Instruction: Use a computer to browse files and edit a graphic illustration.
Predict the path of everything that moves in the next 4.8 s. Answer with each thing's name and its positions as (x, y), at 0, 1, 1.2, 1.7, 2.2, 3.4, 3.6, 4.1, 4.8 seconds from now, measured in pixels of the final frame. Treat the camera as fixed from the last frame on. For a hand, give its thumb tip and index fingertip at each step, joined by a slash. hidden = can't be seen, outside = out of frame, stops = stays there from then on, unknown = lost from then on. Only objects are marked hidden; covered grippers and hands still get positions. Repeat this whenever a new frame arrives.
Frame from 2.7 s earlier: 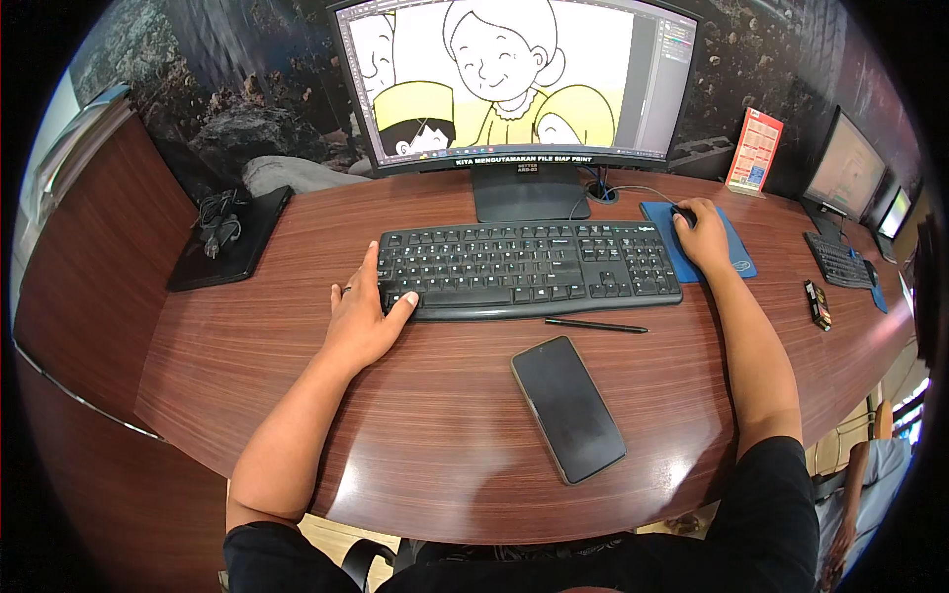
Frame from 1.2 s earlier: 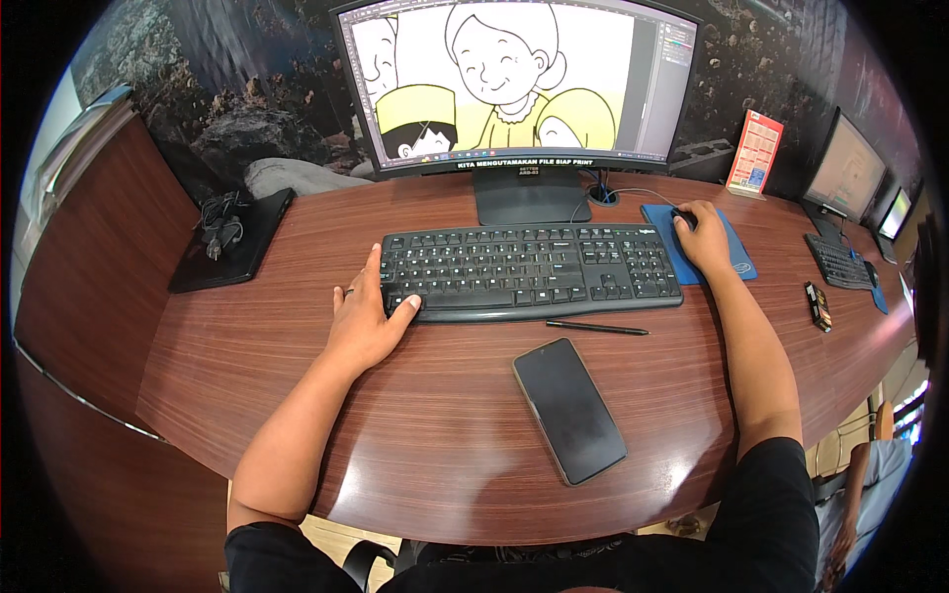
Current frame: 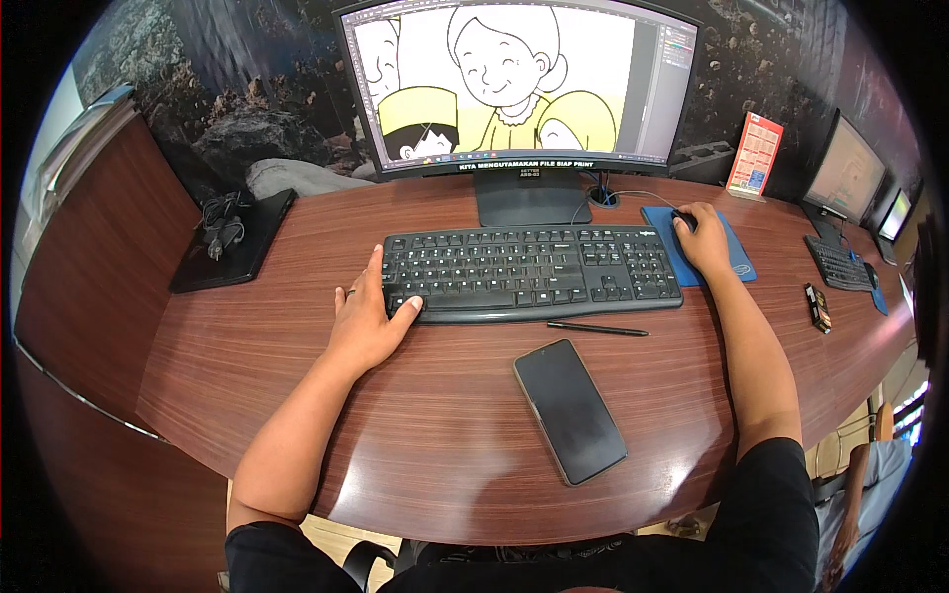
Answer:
right hand: (679, 221)/(683, 210) (679, 221)/(683, 211) (679, 221)/(683, 211) (679, 221)/(683, 211) (680, 222)/(683, 211) (679, 224)/(681, 212) (681, 226)/(683, 214) (669, 230)/(668, 227) (669, 227)/(674, 212)

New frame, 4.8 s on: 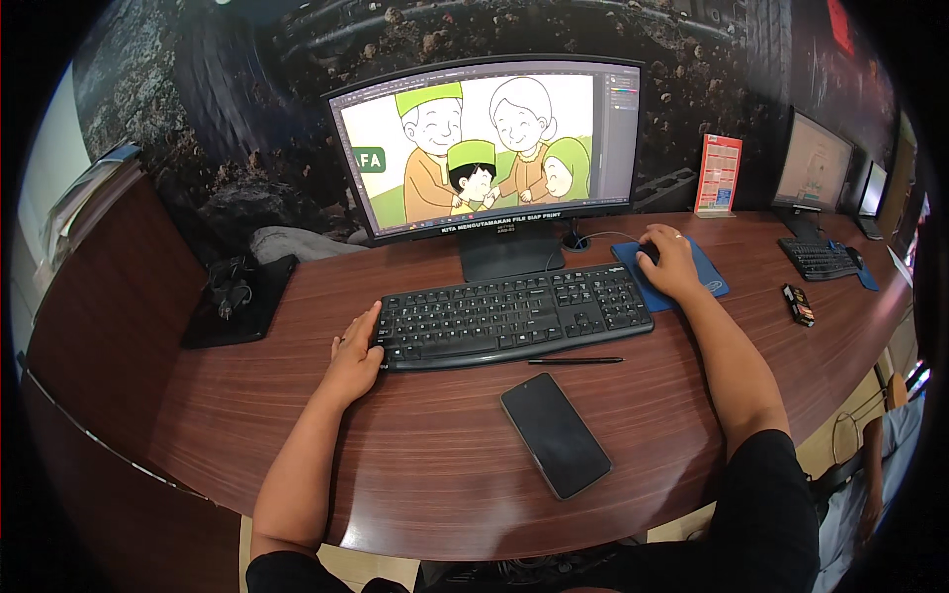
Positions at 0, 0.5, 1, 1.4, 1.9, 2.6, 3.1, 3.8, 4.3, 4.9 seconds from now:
right hand: (639, 260)/(642, 245) (643, 257)/(648, 242) (645, 258)/(649, 242) (645, 253)/(649, 242) (631, 283)/(632, 283) (647, 255)/(649, 241) stops

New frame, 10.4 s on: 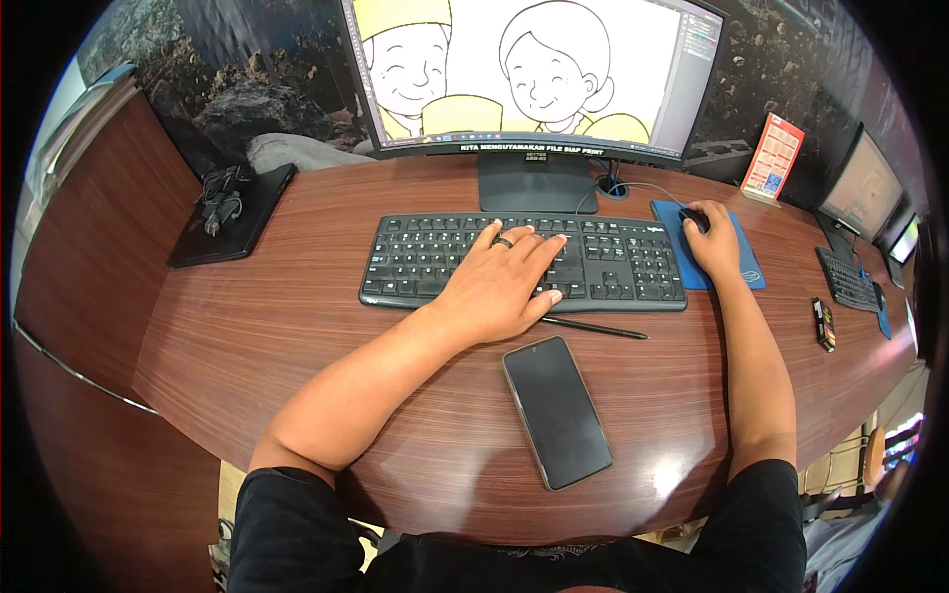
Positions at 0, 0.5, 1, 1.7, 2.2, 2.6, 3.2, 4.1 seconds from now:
left hand: (555, 294)/(558, 239) (560, 292)/(562, 232) (560, 294)/(564, 233) (561, 294)/(565, 233) (432, 278)/(410, 217) (405, 291)/(363, 230) stops

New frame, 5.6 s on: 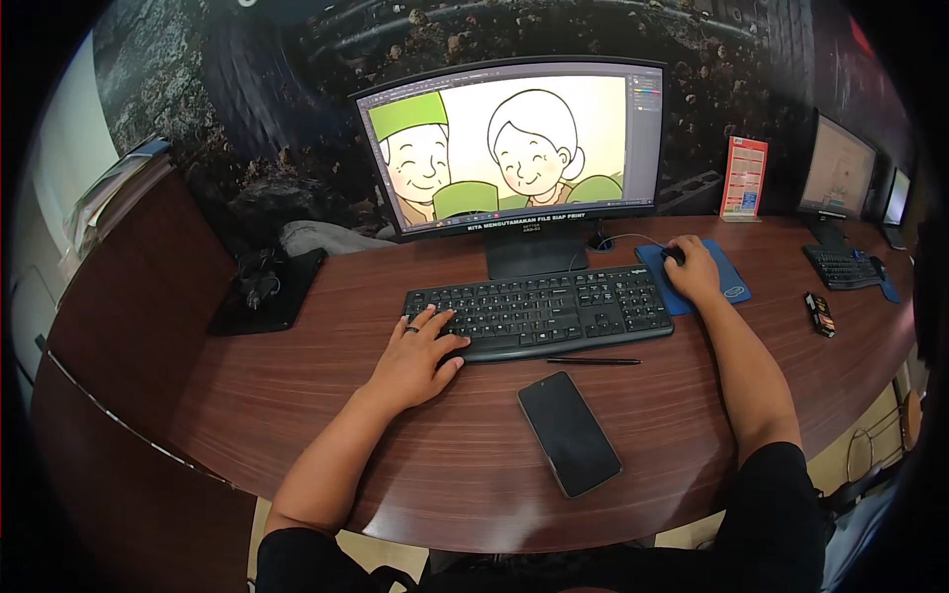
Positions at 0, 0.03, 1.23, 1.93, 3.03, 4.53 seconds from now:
left hand: (458, 363)/(463, 343) (458, 363)/(463, 343) (459, 367)/(464, 343) (427, 344)/(397, 299) (438, 341)/(407, 302) (438, 346)/(408, 306)

